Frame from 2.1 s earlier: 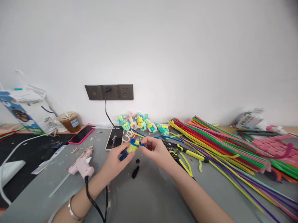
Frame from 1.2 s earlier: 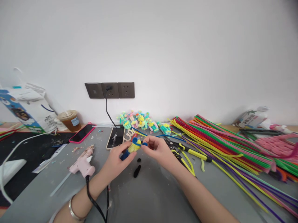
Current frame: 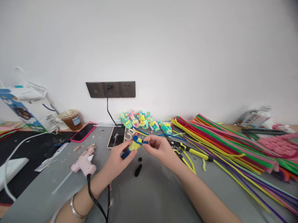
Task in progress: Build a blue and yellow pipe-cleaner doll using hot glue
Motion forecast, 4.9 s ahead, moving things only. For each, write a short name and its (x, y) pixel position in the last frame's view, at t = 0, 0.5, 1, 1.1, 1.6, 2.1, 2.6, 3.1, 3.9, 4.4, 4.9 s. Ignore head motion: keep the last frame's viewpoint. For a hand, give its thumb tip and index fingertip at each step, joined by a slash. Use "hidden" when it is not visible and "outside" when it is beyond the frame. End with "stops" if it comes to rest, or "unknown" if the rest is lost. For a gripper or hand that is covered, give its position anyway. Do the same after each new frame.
right hand: (140, 145)/(145, 147) (140, 146)/(147, 149) (140, 146)/(146, 149) (141, 145)/(146, 147) (142, 142)/(146, 145) (141, 142)/(146, 145) (141, 144)/(145, 146) (141, 144)/(146, 148) (141, 145)/(147, 149) (143, 142)/(146, 139) (143, 143)/(147, 143)

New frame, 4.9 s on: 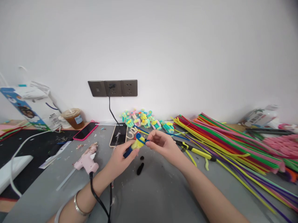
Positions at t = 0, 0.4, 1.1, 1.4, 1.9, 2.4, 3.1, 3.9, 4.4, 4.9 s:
blue and yellow pipe-cleaner doll: (135, 145) (136, 147) (137, 151) (137, 151) (136, 147) (136, 147) (138, 150) stops
left hand: (139, 148)/(140, 147) (139, 149)/(141, 150) (141, 153)/(142, 154) (141, 153)/(143, 154) (139, 149)/(140, 146) (139, 150)/(140, 145) (141, 152)/(140, 146) (138, 147)/(135, 138) (134, 142)/(131, 139) (135, 142)/(130, 142)
right hand: (145, 141)/(149, 142) (150, 145)/(147, 142) (150, 150)/(144, 148) (150, 151)/(143, 148) (149, 142)/(148, 143) (146, 144)/(151, 148) (146, 148)/(149, 150) (139, 147)/(142, 144) (139, 147)/(144, 142) (141, 143)/(144, 140)

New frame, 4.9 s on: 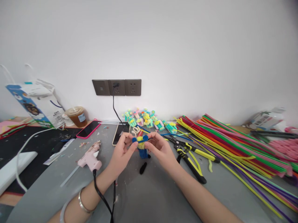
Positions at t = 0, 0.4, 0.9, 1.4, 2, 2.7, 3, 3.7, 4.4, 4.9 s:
left hand: (139, 142)/(133, 141) (138, 143)/(134, 141) (137, 142)/(136, 142) (136, 142)/(135, 139) (136, 142)/(136, 143) (136, 143)/(137, 144) (136, 143)/(137, 144) (136, 143)/(138, 143) (136, 143)/(137, 143) (141, 148)/(138, 136)

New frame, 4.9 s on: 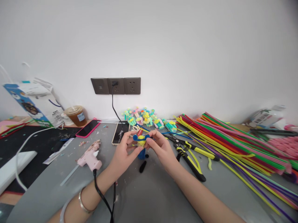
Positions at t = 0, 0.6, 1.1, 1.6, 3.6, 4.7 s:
blue and yellow pipe-cleaner doll: (142, 146) (134, 143) (136, 145) (136, 137) (136, 134) (136, 134)
pink hot glue gun: (89, 158) (89, 158) (89, 158) (89, 158) (167, 125) (162, 138)
left hand: (141, 146)/(137, 135) (141, 147)/(137, 143) (147, 153)/(136, 146) (142, 146)/(138, 141) (136, 137)/(136, 133) (138, 139)/(140, 134)
right hand: (147, 138)/(149, 139) (136, 154)/(140, 144) (130, 163)/(131, 152) (136, 150)/(138, 151) (152, 134)/(149, 151) (163, 144)/(149, 148)

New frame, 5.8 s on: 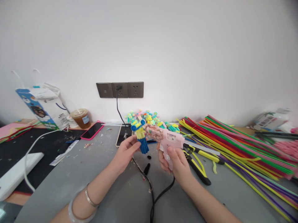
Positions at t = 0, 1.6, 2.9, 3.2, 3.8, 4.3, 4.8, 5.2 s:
blue and yellow pipe-cleaner doll: (141, 137) (141, 137) (139, 135) (139, 135) (139, 136) (142, 137) (145, 139) (148, 142)
pink hot glue gun: (168, 139) (164, 144) (163, 136) (163, 136) (168, 136) (131, 161) (79, 156) (94, 151)
right hand: (168, 145)/(158, 152) (160, 152)/(163, 162) (167, 137)/(156, 146) (167, 137)/(155, 146) (168, 138)/(159, 145) (128, 180)/(130, 145) (92, 162)/(94, 145) (99, 157)/(103, 143)

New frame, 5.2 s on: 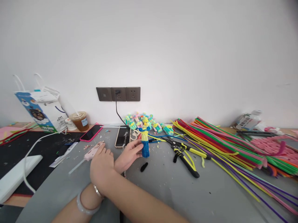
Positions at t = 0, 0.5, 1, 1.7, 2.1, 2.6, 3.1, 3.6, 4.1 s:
blue and yellow pipe-cleaner doll: (145, 141) (144, 139) (142, 141) (157, 160) (157, 163) (156, 165) stops
oblong black pipe-cleaner piece: (144, 167) (143, 169) (143, 171) (174, 129) (165, 134) (160, 129) (147, 146) (146, 147) (147, 149)
left hand: (145, 144)/(147, 143) (144, 142)/(145, 141) (141, 138)/(143, 145) (154, 165)/(150, 162) (155, 168)/(153, 166) (151, 156)/(149, 157) (146, 150)/(146, 142) (145, 149)/(143, 150) (147, 149)/(146, 154)
right hand: (99, 158)/(103, 144) (128, 176)/(125, 171) (150, 170)/(148, 174) (175, 133)/(174, 132) (168, 136)/(164, 131) (160, 132)/(161, 132) (149, 150)/(149, 149) (150, 146)/(150, 144) (150, 147)/(148, 149)

